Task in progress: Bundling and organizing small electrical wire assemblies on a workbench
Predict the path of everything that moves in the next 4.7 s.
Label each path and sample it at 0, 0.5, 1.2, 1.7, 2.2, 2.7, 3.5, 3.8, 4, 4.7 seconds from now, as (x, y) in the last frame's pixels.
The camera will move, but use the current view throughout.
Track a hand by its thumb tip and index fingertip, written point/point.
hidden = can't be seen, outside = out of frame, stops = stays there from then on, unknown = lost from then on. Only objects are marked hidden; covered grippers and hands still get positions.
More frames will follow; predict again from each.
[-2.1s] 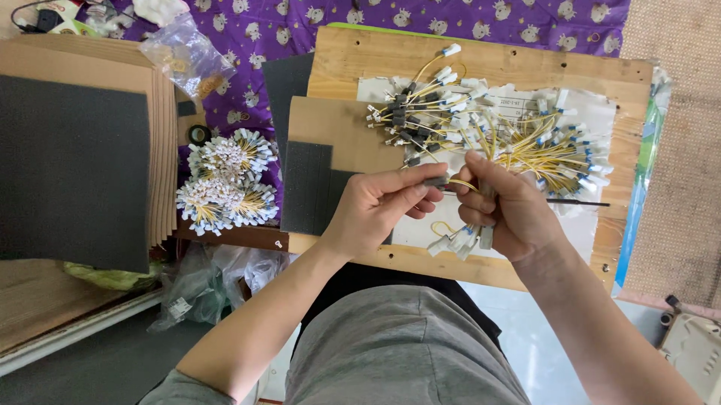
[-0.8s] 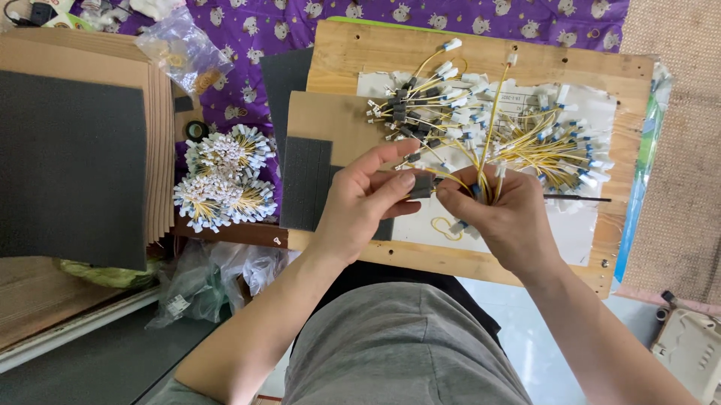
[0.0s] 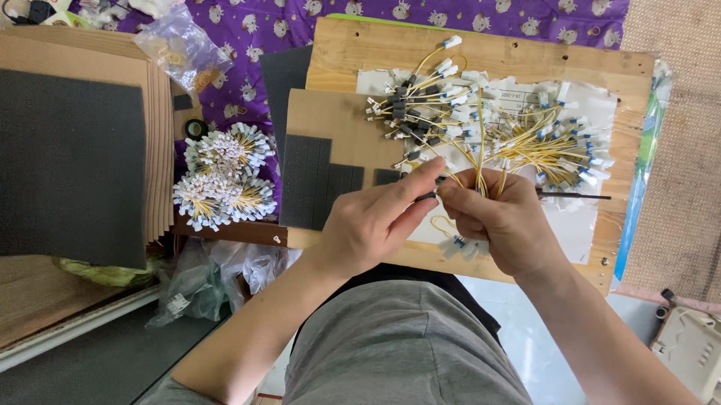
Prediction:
bunch of yellow wires with connectors: (482, 189) (517, 169) (472, 185) (469, 179) (469, 176) (470, 177) (484, 174) (484, 177) (483, 179) (471, 183)
yellow wire with gray foam wrap: (444, 183) (427, 91) hidden hidden hidden hidden hidden hidden hidden hidden
small gray foam strip: hidden hidden (325, 158) (414, 198) (431, 187) (434, 187) (442, 189) (437, 174) (435, 175) (436, 192)
left hand: (432, 198)/(441, 164) (401, 101)/(411, 86) (324, 169)/(323, 153) (411, 207)/(401, 204) (433, 192)/(421, 200) (443, 180)/(426, 194) (442, 188)/(446, 168) (432, 182)/(430, 146) (400, 147)/(420, 129) (443, 204)/(445, 159)
right hand: (442, 188)/(448, 194) (507, 175)/(526, 209) (443, 195)/(453, 187) (438, 180)/(445, 171) (443, 184)/(450, 179) (443, 192)/(448, 182) (451, 180)/(459, 177) (453, 182)/(459, 181) (451, 188)/(458, 186) (450, 190)/(452, 191)

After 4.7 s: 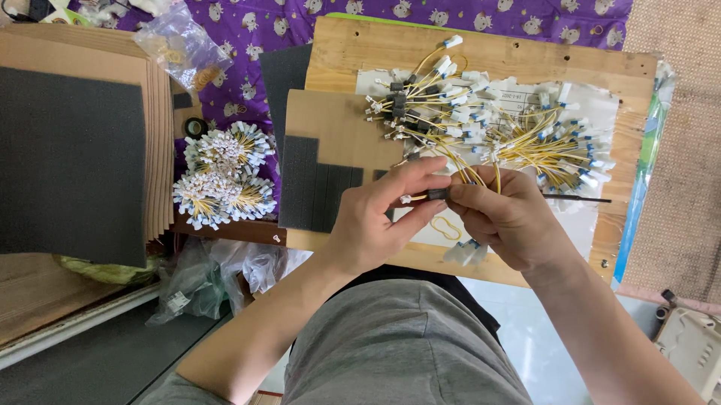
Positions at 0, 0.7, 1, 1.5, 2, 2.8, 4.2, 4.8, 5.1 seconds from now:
bunch of yellow wires with connectors: (473, 186) (510, 182) (495, 188) (494, 197) (510, 197) (508, 196) (506, 197) (507, 207) (501, 201)
yellow wire with white connectors: (451, 195) (428, 84) hidden hidden hidden hidden hidden hidden hidden
small gray foam strip: (437, 195) (407, 88) hidden hidden hidden hidden hidden hidden hidden
yellow wire with white connectors: hidden hidden hidden (461, 190) (479, 190) (479, 189) (476, 189) (465, 202) (464, 195)
small gray foam strip: hidden hidden hidden (311, 157) (303, 158) (434, 189) (429, 195) stops
left hand: (444, 207)/(446, 161) (399, 100)/(402, 78) (334, 128)/(341, 111) (306, 167)/(319, 148) (309, 171)/(298, 140) (435, 196)/(422, 203) (437, 182)/(417, 198) (421, 186)/(416, 192) (433, 190)/(427, 192)
right hand: (451, 192)/(453, 193) (483, 179)/(477, 180) (459, 196)/(462, 186) (466, 199)/(468, 195) (487, 195)/(495, 199) (484, 194)/(504, 206) (483, 194)/(490, 203) (477, 208)/(475, 233) (462, 203)/(463, 200)

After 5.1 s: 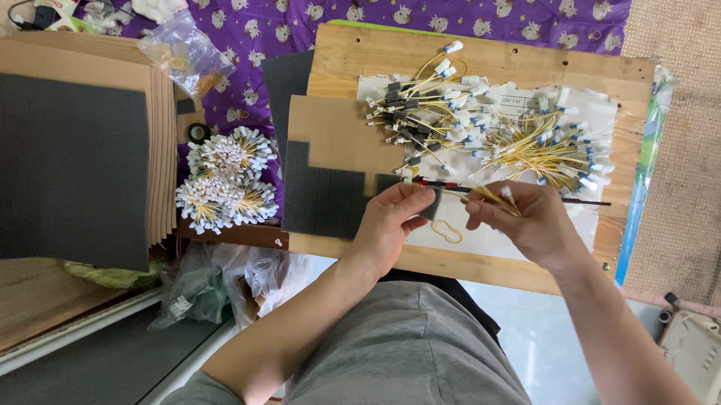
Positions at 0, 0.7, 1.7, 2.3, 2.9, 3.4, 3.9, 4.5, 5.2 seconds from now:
bunch of yellow wires with connectors: (501, 204) (514, 205) (504, 207) (506, 215) (504, 222) (511, 198) (470, 193) (461, 185) (466, 187)
yellow wire with white connectors: (465, 198) (463, 205) (464, 209) (461, 213) (464, 223) (421, 101) hidden hidden hidden
small gray foam strip: (430, 202) (443, 205) (448, 213) (442, 210) (444, 221) (397, 107) hidden hidden hidden
small gray foam strip: hidden hidden hidden hidden hidden hidden (301, 155) (306, 155) (433, 195)
left hand: (434, 194)/(429, 196) (414, 178)/(427, 172) (442, 212)/(444, 175) (429, 204)/(444, 180) (447, 233)/(449, 174) (393, 111)/(390, 87) (297, 169)/(306, 141) (316, 172)/(301, 152) (426, 205)/(422, 203)
right hand: (463, 206)/(464, 204) (464, 214)/(474, 203) (464, 209)/(471, 213) (468, 216)/(476, 217) (468, 223)/(482, 239) (488, 185)/(475, 178) (432, 196)/(432, 182) (437, 185)/(445, 180) (448, 188)/(450, 181)

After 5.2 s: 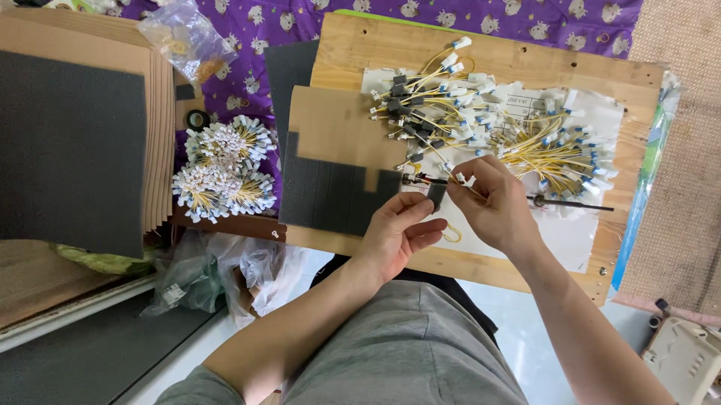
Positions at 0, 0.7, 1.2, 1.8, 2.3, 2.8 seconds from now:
bunch of yellow wires with connectors: (470, 188) (474, 189) (492, 189) (485, 197) (483, 202) (478, 199)
yellow wire with white connectors: (451, 183) (450, 184) (460, 187) (457, 191) (454, 195) (449, 209)
small gray foam strip: (436, 195) (436, 193) (446, 171) (437, 187) (436, 194) (434, 214)
left hand: (429, 205)/(425, 202) (445, 184)/(428, 191) (416, 161)/(448, 167) (439, 199)/(441, 170) (423, 194)/(442, 173) (438, 232)/(445, 195)
right hand: (451, 188)/(454, 181) (454, 189)/(455, 183) (463, 183)/(472, 185) (458, 192)/(463, 196) (456, 201)/(466, 205) (447, 203)/(454, 215)

